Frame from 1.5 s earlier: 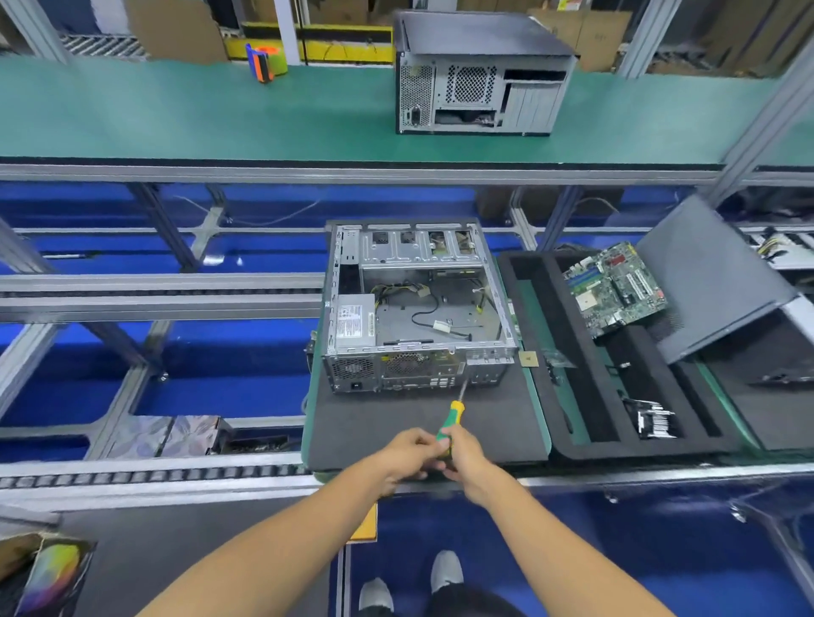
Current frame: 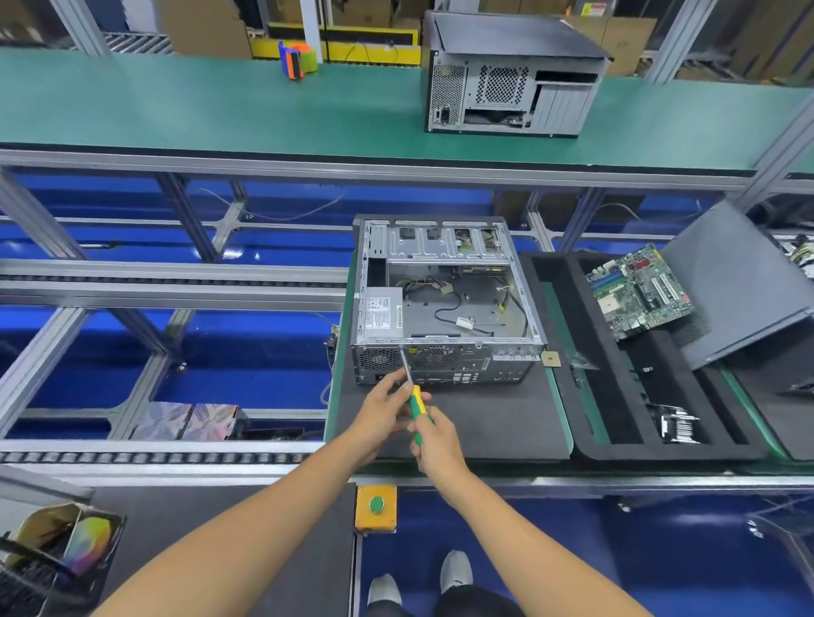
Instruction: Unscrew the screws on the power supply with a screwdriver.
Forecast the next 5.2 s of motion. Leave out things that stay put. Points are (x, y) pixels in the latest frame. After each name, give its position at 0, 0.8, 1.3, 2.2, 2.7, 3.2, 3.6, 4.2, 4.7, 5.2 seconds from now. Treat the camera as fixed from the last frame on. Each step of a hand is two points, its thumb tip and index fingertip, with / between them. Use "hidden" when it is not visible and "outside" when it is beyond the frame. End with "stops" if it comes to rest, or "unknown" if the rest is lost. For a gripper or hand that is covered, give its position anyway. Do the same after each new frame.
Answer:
green and yellow screwdriver: (416, 396) (403, 392) (399, 392) stops
left hand: (411, 383)/(413, 370) (411, 392)/(398, 391) (405, 388)/(401, 393) (407, 391)/(386, 403) (393, 386)/(411, 403) (404, 391)/(390, 406) (396, 386)/(407, 401) (398, 387)/(414, 399) (408, 388)/(394, 401) (408, 387)/(389, 397)
right hand: (416, 419)/(409, 423) (395, 430)/(411, 418) (413, 347)/(414, 315) (417, 347)/(412, 335) (419, 352)/(412, 334) (423, 343)/(394, 310) (424, 344)/(393, 315) stops

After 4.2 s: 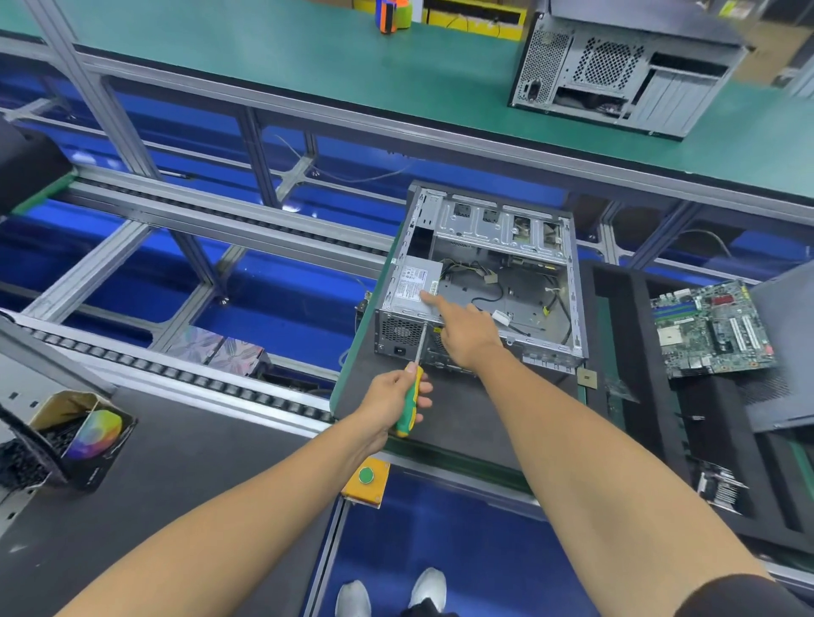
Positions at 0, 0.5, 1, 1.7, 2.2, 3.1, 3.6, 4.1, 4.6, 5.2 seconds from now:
left hand: (413, 363)/(427, 379) (423, 367)/(406, 376) (423, 366)/(402, 371) (414, 359)/(413, 374) (410, 360)/(426, 379) (409, 362)/(421, 380) (412, 361)/(410, 380) (423, 371)/(401, 382) (404, 360)/(420, 381) (401, 364)/(424, 384)

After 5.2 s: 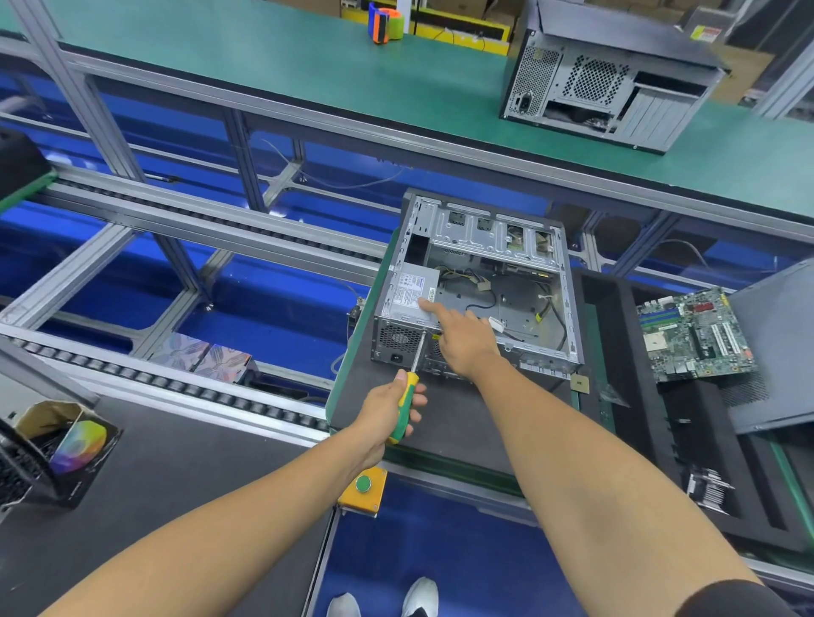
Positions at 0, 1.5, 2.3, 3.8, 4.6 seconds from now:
left hand: (401, 371)/(424, 391) (422, 384)/(409, 397) (411, 376)/(418, 394) (410, 374)/(411, 389) (414, 377)/(413, 389)

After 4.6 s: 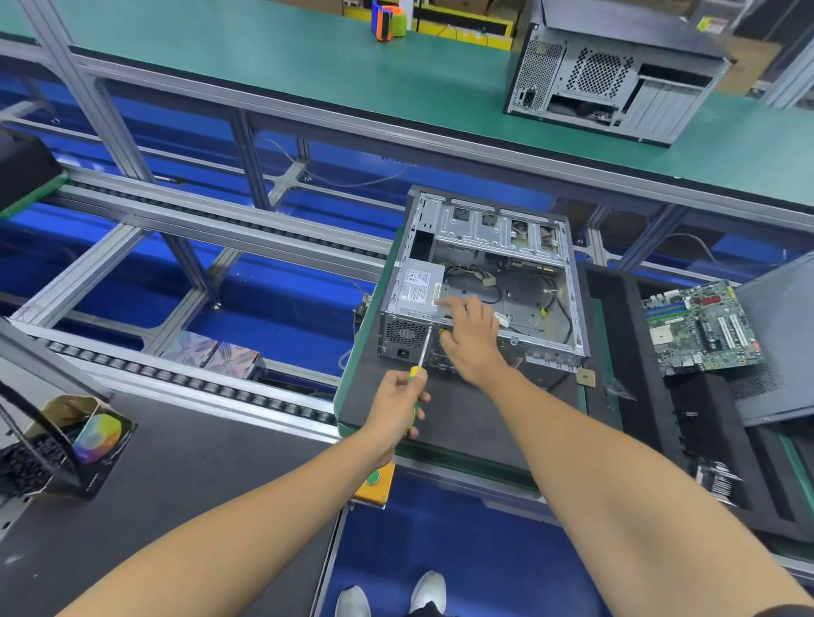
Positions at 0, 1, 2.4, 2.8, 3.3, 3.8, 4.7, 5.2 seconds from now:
green and yellow screwdriver: (417, 375) (415, 374) (418, 374) (419, 373) (415, 374) (418, 383) (394, 422) (392, 411)
left hand: (420, 370)/(419, 383) (415, 367)/(413, 379) (409, 361)/(430, 383) (411, 359)/(426, 380) (408, 360)/(422, 380) (412, 370)/(424, 392) (390, 404)/(397, 428) (389, 400)/(394, 412)
right hand: (451, 333)/(438, 304) (438, 332)/(416, 332) (435, 331)/(417, 333) (428, 332)/(417, 333) (428, 335)/(416, 332) (435, 342)/(424, 339) (454, 391)/(451, 396) (469, 368)/(454, 372)

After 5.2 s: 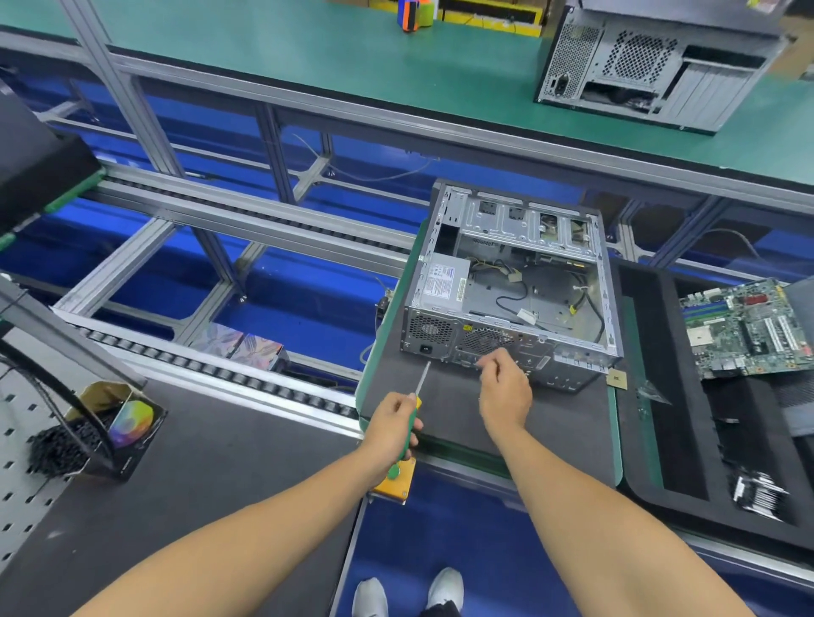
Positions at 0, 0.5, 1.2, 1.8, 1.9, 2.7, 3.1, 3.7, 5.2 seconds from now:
green and yellow screwdriver: (415, 407) (404, 366) (404, 357) (403, 357) (404, 358) (406, 361) (406, 364) (401, 358) (400, 358)
left hand: (411, 395)/(417, 408) (403, 360)/(408, 348) (400, 353)/(406, 341) (401, 356)/(406, 344) (402, 355)/(406, 343) (415, 354)/(409, 358) (403, 351)/(416, 371) (412, 351)/(402, 367) (417, 356)/(392, 368)
right hand: (494, 365)/(479, 369) (441, 329)/(428, 294) (440, 342)/(429, 295) (448, 344)/(428, 295) stops

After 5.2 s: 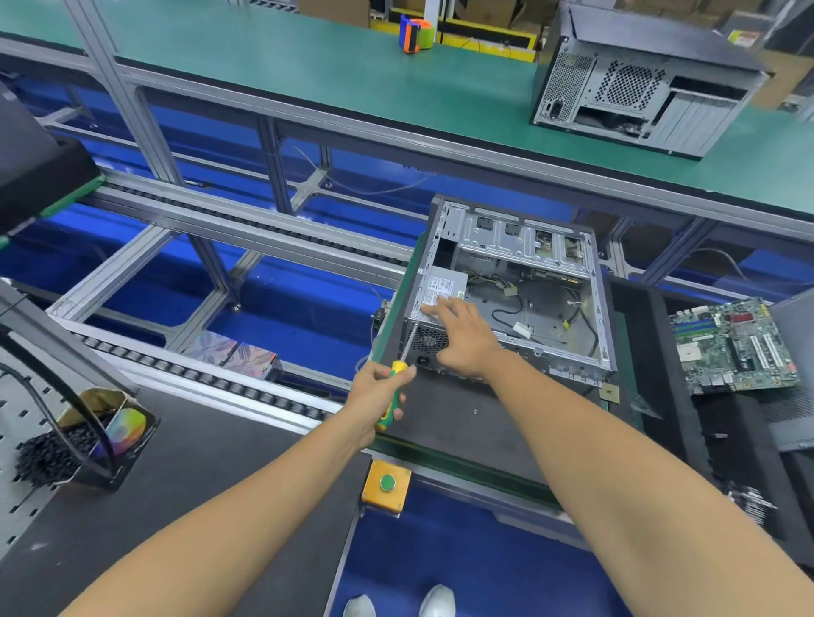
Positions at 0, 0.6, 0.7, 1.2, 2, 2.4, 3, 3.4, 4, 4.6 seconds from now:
left hand: (416, 367)/(391, 378) (409, 368)/(389, 383) (408, 363)/(402, 385) (410, 364)/(402, 385) (399, 356)/(410, 381) (413, 365)/(407, 386) (413, 368)/(387, 385) (396, 361)/(414, 383) (411, 369)/(392, 381) (409, 366)/(395, 382)
right hand: (446, 356)/(426, 309) (454, 338)/(427, 304) stops

